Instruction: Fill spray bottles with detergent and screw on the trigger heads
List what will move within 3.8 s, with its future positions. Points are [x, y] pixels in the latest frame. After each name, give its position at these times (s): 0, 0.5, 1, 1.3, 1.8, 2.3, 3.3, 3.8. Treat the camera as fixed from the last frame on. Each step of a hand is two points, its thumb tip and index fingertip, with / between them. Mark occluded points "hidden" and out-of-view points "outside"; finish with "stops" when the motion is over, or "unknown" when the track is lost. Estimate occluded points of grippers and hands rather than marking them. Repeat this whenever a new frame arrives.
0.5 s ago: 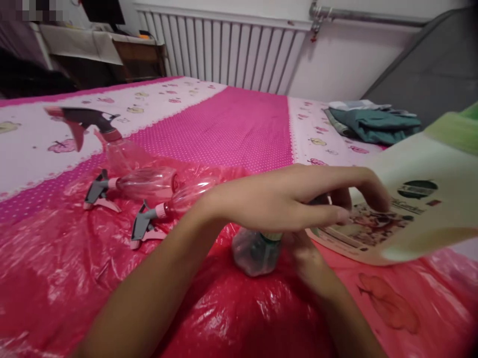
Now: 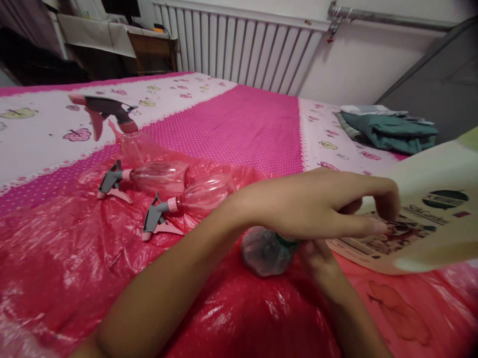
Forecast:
grey spray trigger head with green lever: [327, 211] [307, 214] [329, 212] [351, 223] [360, 222] [354, 216] [340, 214] [344, 213]
left hand: [387, 231]/[394, 236] [396, 210]/[393, 212] [405, 249]/[403, 239] [442, 277]/[425, 263] [430, 274]/[403, 261] [399, 249]/[401, 251] [387, 241]/[374, 226] [412, 218]/[383, 227]
right hand: [297, 237]/[267, 217] [292, 230]/[271, 213] [295, 233]/[269, 211] [296, 240]/[269, 220] [299, 240]/[274, 206] [300, 237]/[270, 221] [300, 247]/[268, 200] [298, 241]/[270, 203]

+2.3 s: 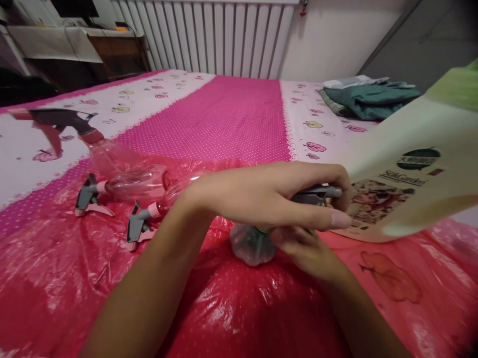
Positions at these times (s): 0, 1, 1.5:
left hand: [349, 226]/[353, 228] [338, 220]/[335, 204] [356, 191]/[342, 204]
right hand: [264, 228]/[244, 215] [259, 239]/[239, 193] [261, 233]/[241, 195]

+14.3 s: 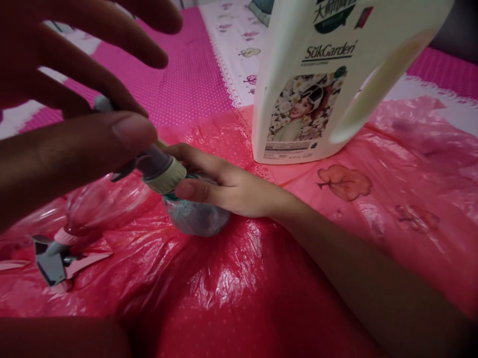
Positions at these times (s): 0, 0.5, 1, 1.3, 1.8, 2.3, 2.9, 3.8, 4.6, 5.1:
grey spray trigger head with green lever: hidden hidden hidden hidden [121, 150] [127, 169] [90, 165] [167, 161] [160, 148] [156, 140]
right hand: [158, 201]/[139, 163] [147, 203]/[119, 158] [113, 208]/[98, 167] [103, 225]/[102, 178] [124, 205]/[126, 190] [141, 213]/[135, 208] [123, 220]/[122, 211] unknown

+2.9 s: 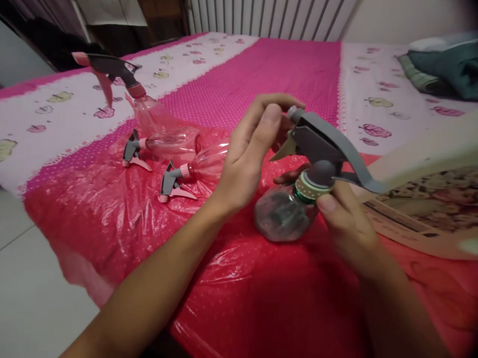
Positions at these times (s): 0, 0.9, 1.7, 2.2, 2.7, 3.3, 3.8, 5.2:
grey spray trigger head with green lever: [321, 149] [359, 171] [350, 158] [345, 151] [327, 160] [328, 156] [335, 164] [346, 157]
left hand: [295, 89]/[308, 115] [340, 188]/[333, 131] [357, 188]/[308, 145] [365, 202]/[318, 148] [357, 216]/[300, 159] [339, 217]/[336, 122] [351, 221]/[348, 110] [335, 214]/[334, 155]

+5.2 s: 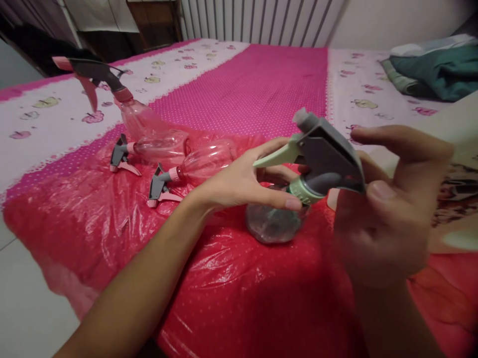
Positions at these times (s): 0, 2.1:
grey spray trigger head with green lever: [323, 157] [310, 168]
left hand: [311, 214]/[313, 156] [316, 211]/[306, 182]
right hand: [346, 185]/[360, 132] [300, 192]/[336, 148]

